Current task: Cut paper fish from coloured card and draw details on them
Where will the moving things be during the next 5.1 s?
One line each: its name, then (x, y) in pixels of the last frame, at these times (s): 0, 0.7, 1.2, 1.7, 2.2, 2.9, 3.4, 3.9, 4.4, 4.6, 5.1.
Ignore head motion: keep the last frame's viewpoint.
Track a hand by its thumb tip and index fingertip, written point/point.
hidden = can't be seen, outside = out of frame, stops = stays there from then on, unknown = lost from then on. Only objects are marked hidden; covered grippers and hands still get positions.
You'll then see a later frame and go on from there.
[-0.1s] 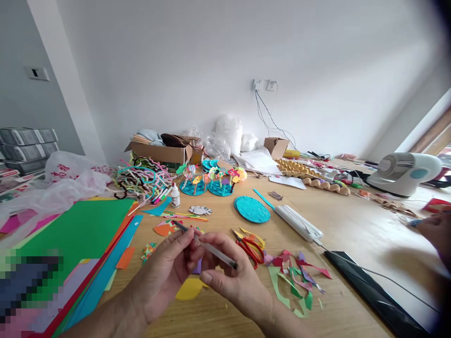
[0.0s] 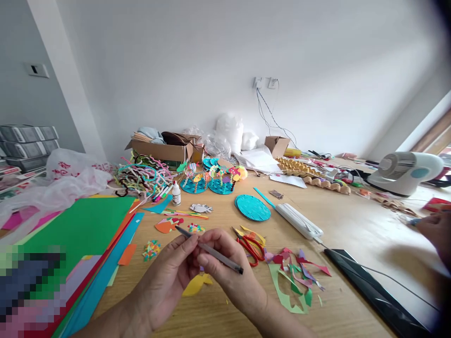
grey pen with black ends: (209, 250) (210, 270) (218, 250) (217, 276) (218, 278) (218, 279) (217, 279) (221, 281) (218, 278) (220, 281) (222, 281)
yellow paper fish: (195, 284) (196, 286) (200, 273) (195, 275) (195, 282) (195, 283) stops
left hand: (198, 234)/(202, 243) (167, 315)/(194, 293) (185, 312)/(200, 279) (177, 286)/(195, 280) (179, 290)/(198, 273) (175, 288)/(196, 272) (176, 291)/(196, 274) (180, 294)/(197, 278) (180, 294)/(199, 277) (180, 294)/(199, 277) (179, 292)/(196, 280)
right hand: (199, 257)/(201, 245) (207, 279)/(195, 274) (205, 259)/(205, 256) (201, 273)/(202, 275) (204, 273)/(199, 274) (204, 273)/(199, 274) (203, 273)/(198, 273) (209, 277)/(202, 278) (205, 274)/(200, 276) (208, 277)/(202, 278) (209, 279)/(204, 281)

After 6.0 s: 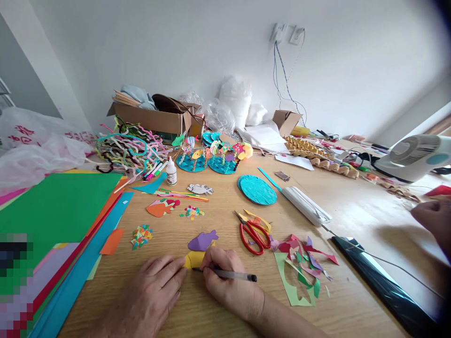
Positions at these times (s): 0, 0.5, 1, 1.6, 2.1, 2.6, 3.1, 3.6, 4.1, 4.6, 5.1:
right hand: (210, 272)/(204, 276) (209, 269)/(205, 273) (203, 264)/(200, 267) (208, 271)/(203, 274) (209, 270)/(206, 275) (205, 270)/(199, 272) stops

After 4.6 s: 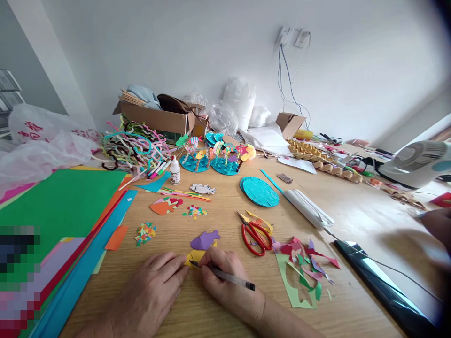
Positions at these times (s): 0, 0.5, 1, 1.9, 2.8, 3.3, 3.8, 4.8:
grey pen with black ends: (223, 274) (222, 274) (222, 275) (236, 253) (234, 245) (225, 253) (223, 246) (220, 246)
yellow paper fish: (195, 256) (195, 256) (195, 257) (198, 258) (204, 259) (197, 258) (196, 257) (205, 227)
purple paper fish: (204, 241) (204, 241) (204, 241) (204, 241) (212, 240) (195, 224) (181, 223) (188, 267)
left hand: (174, 276)/(194, 270) (175, 276)/(196, 268) (174, 275)/(193, 270) (174, 273)/(191, 272) (205, 244)/(213, 239) (193, 226)/(197, 230) (180, 225)/(175, 225) (163, 271)/(186, 270)
right hand: (207, 268)/(200, 272) (207, 268)/(200, 271) (206, 269)/(201, 272) (215, 240)/(209, 239) (219, 244)/(214, 234) (217, 258)/(208, 243) (212, 252)/(208, 237) (213, 246)/(209, 234)

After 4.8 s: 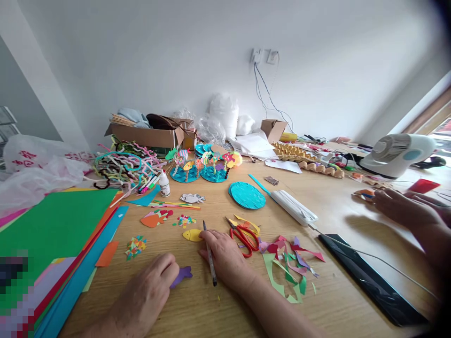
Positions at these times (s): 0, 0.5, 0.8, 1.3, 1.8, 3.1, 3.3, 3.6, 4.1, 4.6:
grey pen with black ends: (209, 253) (228, 254) (218, 270) (208, 279) (207, 285) (208, 286) (208, 287) (210, 289) (210, 285) (207, 285)
left hand: (153, 283)/(177, 280) (154, 290)/(180, 285) (148, 302)/(181, 291) (155, 300)/(180, 291) (156, 298)/(179, 290) (152, 306)/(176, 294) (149, 311)/(176, 297) (152, 310)/(175, 298) (155, 312)/(174, 299) (156, 313)/(175, 301)
right hand: (202, 253)/(198, 242) (206, 244)/(203, 252) (197, 270)/(192, 268) (189, 279)/(185, 282) (186, 283)/(181, 285) (189, 288)/(186, 291) (190, 289)/(187, 294) (190, 290)/(187, 296) (188, 284)/(184, 288) (187, 283)/(182, 286)

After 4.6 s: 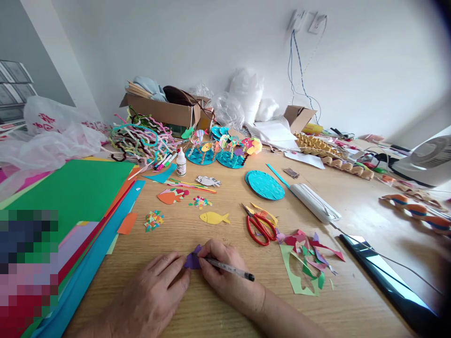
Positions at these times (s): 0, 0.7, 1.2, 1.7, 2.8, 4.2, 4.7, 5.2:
right hand: (204, 261)/(200, 263) (207, 268)/(206, 275) (204, 261)/(199, 264) (209, 270)/(207, 274) (205, 264)/(203, 268) (204, 267)/(201, 271) stops

